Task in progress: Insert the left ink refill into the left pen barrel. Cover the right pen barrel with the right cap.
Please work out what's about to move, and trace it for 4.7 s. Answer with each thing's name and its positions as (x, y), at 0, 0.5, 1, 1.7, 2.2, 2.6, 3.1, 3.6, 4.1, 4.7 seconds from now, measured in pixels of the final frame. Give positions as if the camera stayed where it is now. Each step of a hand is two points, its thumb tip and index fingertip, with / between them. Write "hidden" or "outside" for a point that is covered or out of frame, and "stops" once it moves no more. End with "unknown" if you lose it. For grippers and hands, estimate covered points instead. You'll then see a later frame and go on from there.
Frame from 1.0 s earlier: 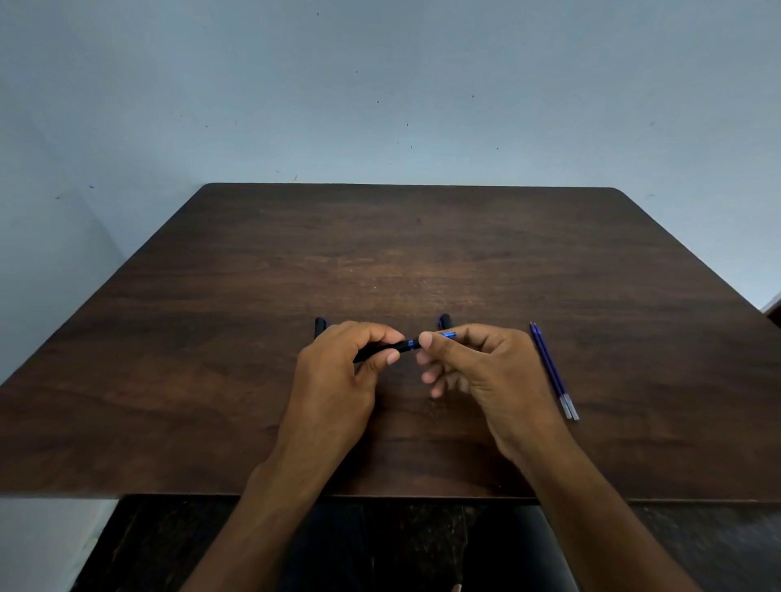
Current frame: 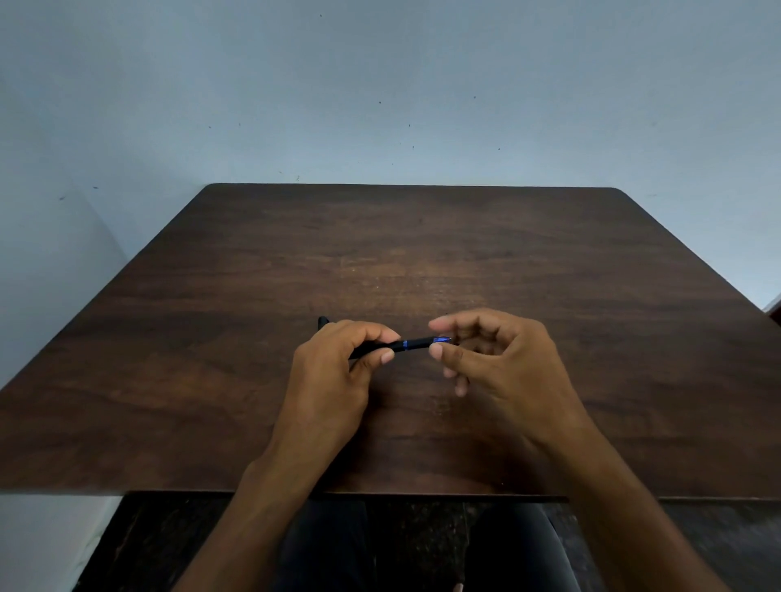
black pen with blue tip: (393, 347) (391, 348) (391, 349) (393, 348) (396, 348) (397, 348) (397, 348) (394, 351) (396, 353) (376, 347)
left hand: (387, 353)/(398, 335) (388, 352)/(398, 334) (389, 353)/(399, 336) (389, 351)/(399, 334) (393, 350)/(404, 335) (395, 350)/(405, 333) (394, 350)/(404, 333) (390, 353)/(399, 339) (389, 358)/(400, 342) (370, 352)/(380, 335)
right hand: (433, 345)/(434, 325) (425, 341)/(433, 325) (429, 334)/(434, 360) (421, 358)/(428, 319) (426, 354)/(432, 326) (431, 344)/(435, 344) (434, 350)/(435, 335) (434, 357)/(436, 338) (436, 354)/(437, 345) (467, 324)/(469, 323)

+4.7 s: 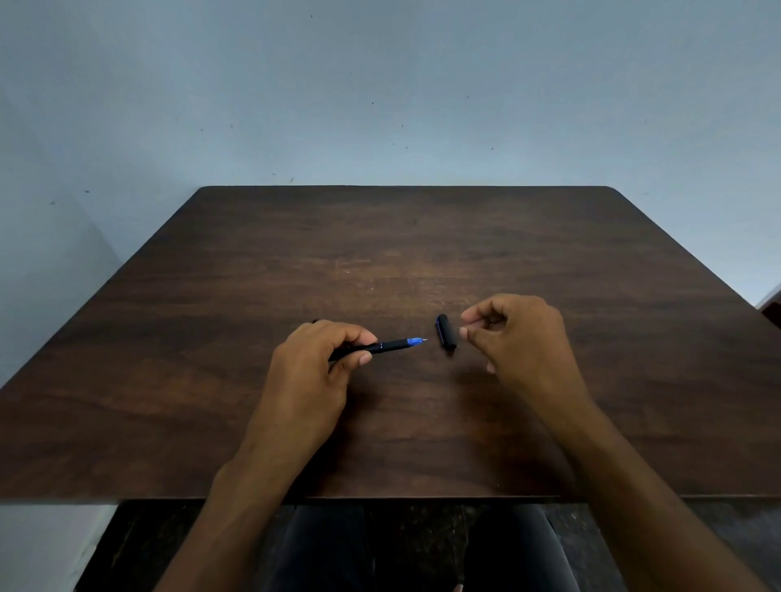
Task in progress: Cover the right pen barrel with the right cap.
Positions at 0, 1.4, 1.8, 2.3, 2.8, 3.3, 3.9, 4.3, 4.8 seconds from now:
black pen with blue tip: (370, 349) (368, 350) (370, 350) (372, 348) (368, 349) (369, 344) (368, 354) (352, 365) (350, 378)
black pen cap with blue clip: (445, 331) (437, 326) (434, 330) (433, 328) (406, 332) (404, 329) (393, 315) (345, 320) (328, 338)
left hand: (364, 354)/(374, 337) (366, 357)/(376, 338) (368, 356)/(377, 339) (371, 354)/(380, 336) (368, 355)/(375, 337) (365, 351)/(369, 334) (382, 348)/(378, 332) (344, 351)/(351, 340) (309, 327)/(305, 341)
right hand: (461, 324)/(463, 323) (435, 318)/(443, 314) (434, 323)/(435, 318) (438, 322)/(437, 315) (429, 328)/(426, 333) (430, 311)/(430, 334) (396, 315)/(400, 320) (349, 338)/(355, 348) (338, 344)/(354, 356)

